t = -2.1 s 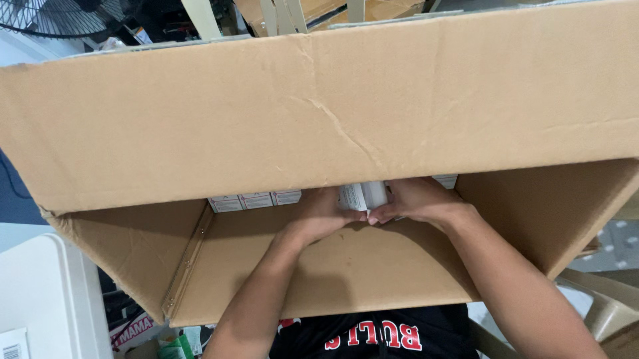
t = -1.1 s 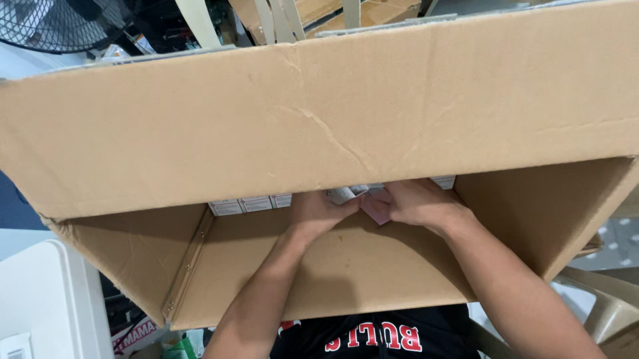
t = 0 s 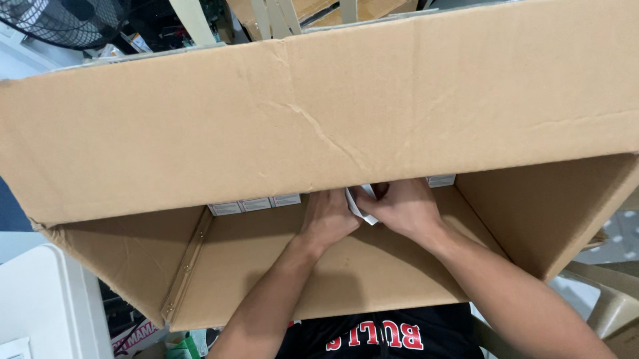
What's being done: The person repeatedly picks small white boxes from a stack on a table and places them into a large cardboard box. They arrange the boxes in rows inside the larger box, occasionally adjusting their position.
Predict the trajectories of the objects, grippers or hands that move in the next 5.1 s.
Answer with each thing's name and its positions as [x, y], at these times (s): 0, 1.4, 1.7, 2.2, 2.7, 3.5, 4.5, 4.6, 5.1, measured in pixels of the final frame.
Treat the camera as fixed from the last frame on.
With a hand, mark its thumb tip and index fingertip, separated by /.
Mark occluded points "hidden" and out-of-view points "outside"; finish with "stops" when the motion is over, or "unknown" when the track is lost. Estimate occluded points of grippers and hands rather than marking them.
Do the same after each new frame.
white Rx medicine box: [357, 201] [315, 202] [318, 216] [319, 197] [328, 201] [335, 200] [336, 197] [337, 196] [343, 197]
white plastic tray with blue-capped vial: hidden [335, 205] [333, 209] [346, 202] [345, 205] [346, 202] [357, 201] [364, 201] [365, 204]
left hand: [364, 199]/[351, 171] [323, 182]/[315, 169] [322, 186]/[314, 168] [316, 191]/[316, 174] [318, 204]/[321, 186] [328, 207]/[326, 184] [358, 195]/[345, 167] [360, 193]/[345, 164] [363, 197]/[343, 166]
right hand: [358, 194]/[370, 186] [361, 209]/[367, 205] [360, 215]/[367, 213] [376, 206]/[366, 201] [376, 217]/[359, 212] [371, 216]/[351, 203] [352, 202]/[354, 183] [350, 198]/[357, 177] [362, 198]/[358, 186]

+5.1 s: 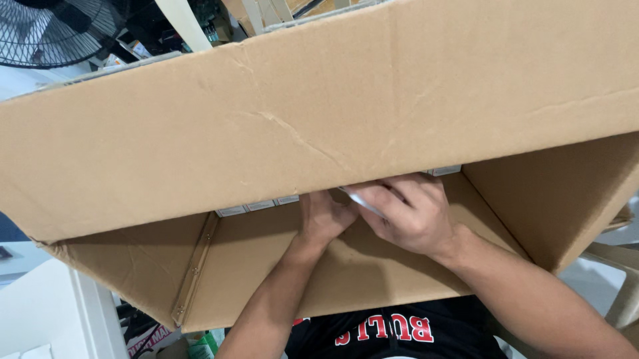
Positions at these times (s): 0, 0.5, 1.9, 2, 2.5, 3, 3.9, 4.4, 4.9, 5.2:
white Rx medicine box: [344, 192] [339, 201] [345, 188] [346, 185] [370, 188] [368, 198] [358, 200] [360, 202] [359, 225] [360, 225]
left hand: [365, 192]/[342, 162] [366, 188]/[337, 164] [350, 183]/[322, 159] [352, 181]/[330, 162] [368, 183]/[347, 162] [343, 175]/[331, 160] [342, 173]/[330, 157] [350, 180]/[343, 166] [346, 207]/[344, 190] [346, 209]/[348, 192]
right hand: [360, 195]/[354, 184] [355, 204]/[338, 200] [347, 205]/[346, 181] [353, 194]/[352, 170] [387, 171]/[383, 157] [386, 171]/[385, 156] [374, 173]/[377, 164] [376, 169]/[378, 147] [366, 193]/[367, 189] [367, 196]/[365, 190]

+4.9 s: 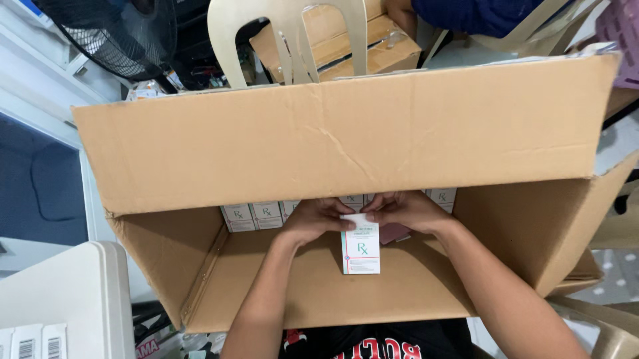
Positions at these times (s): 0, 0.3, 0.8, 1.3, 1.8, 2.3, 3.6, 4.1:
white Rx medicine box: [360, 244] [361, 245] [358, 245] [359, 247] [358, 245] [324, 253] hidden hidden
left hand: [350, 227]/[349, 213] [351, 228]/[353, 214] [351, 226]/[353, 212] [351, 224]/[354, 213] [345, 231]/[353, 214] [341, 295]/[300, 250] outside [361, 227]/[354, 190]
right hand: [370, 216]/[370, 213] [370, 219]/[368, 214] [369, 215]/[368, 213] [370, 217]/[367, 214] [368, 227]/[363, 219] [347, 227]/[341, 212] [301, 330]/[283, 295] [423, 171]/[424, 150]

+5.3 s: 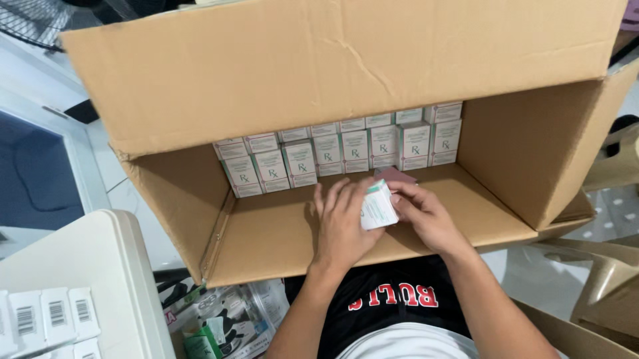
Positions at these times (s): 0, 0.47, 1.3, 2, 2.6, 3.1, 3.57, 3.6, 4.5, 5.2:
white Rx medicine box: [376, 205] [364, 207] [359, 208] [354, 196] [354, 198] [349, 198] [355, 198] [357, 198] [360, 208] [367, 208]
left hand: [380, 223]/[369, 180] [364, 224]/[376, 184] [364, 226]/[367, 183] [365, 216]/[345, 174] [377, 219]/[339, 177] [370, 216]/[335, 178] [373, 216]/[342, 178] [374, 217]/[343, 179] [381, 228]/[370, 180] [385, 220]/[360, 176]
right hand: [394, 200]/[383, 188] [383, 222]/[380, 177] [389, 217]/[390, 183] [377, 219]/[375, 200] [383, 214]/[381, 201] [384, 212]/[380, 199] [392, 209]/[384, 183] [392, 206]/[388, 179] [375, 222]/[373, 217] [399, 193]/[403, 195]

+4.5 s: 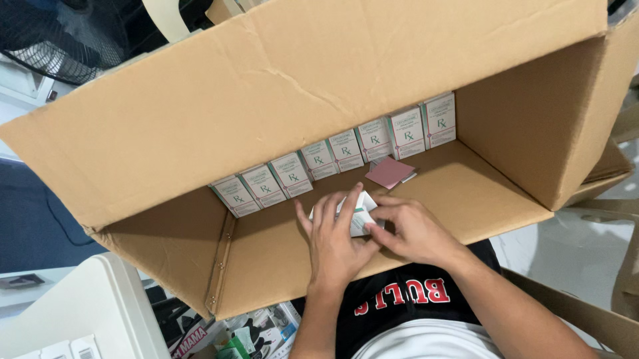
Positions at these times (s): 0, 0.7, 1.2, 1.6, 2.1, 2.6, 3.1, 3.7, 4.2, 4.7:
white Rx medicine box: [353, 214] [359, 214] [363, 215] [356, 214] [357, 213] [356, 210] [363, 215] [358, 215] [364, 230] [376, 242]
white plastic tray with blue-capped vial: hidden [383, 199] [390, 201] [380, 210] [379, 207] [377, 202] [372, 209] [356, 215] hidden hidden
left hand: [379, 232]/[358, 184] [381, 224]/[346, 182] [391, 231]/[371, 192] [385, 229]/[366, 208] [381, 229]/[368, 201] [378, 223]/[365, 194] [381, 224]/[346, 200] [381, 236]/[325, 195] [375, 233]/[327, 210] [359, 221]/[350, 205]
right hand: [370, 228]/[369, 221] [390, 194]/[397, 194] [396, 195]/[400, 193] [392, 201]/[395, 194] [390, 198]/[392, 192] [389, 200]/[387, 195] [380, 215]/[395, 198] [383, 227]/[391, 210] [383, 222]/[377, 203] [382, 225]/[380, 203]

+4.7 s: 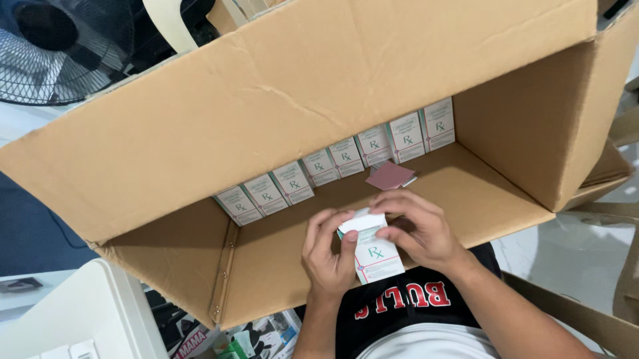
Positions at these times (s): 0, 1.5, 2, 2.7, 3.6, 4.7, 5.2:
white Rx medicine box: [372, 249] [362, 250] [362, 245] [201, 327] outside outside outside
left hand: [355, 229]/[346, 213] [333, 226]/[328, 221] [354, 237]/[336, 219] [271, 326]/[194, 307] outside outside outside
right hand: [378, 232]/[376, 210] [367, 253]/[362, 196] [372, 236]/[365, 210] [361, 238]/[336, 210] [363, 255]/[327, 217] [355, 264]/[325, 225] [351, 269]/[324, 228]

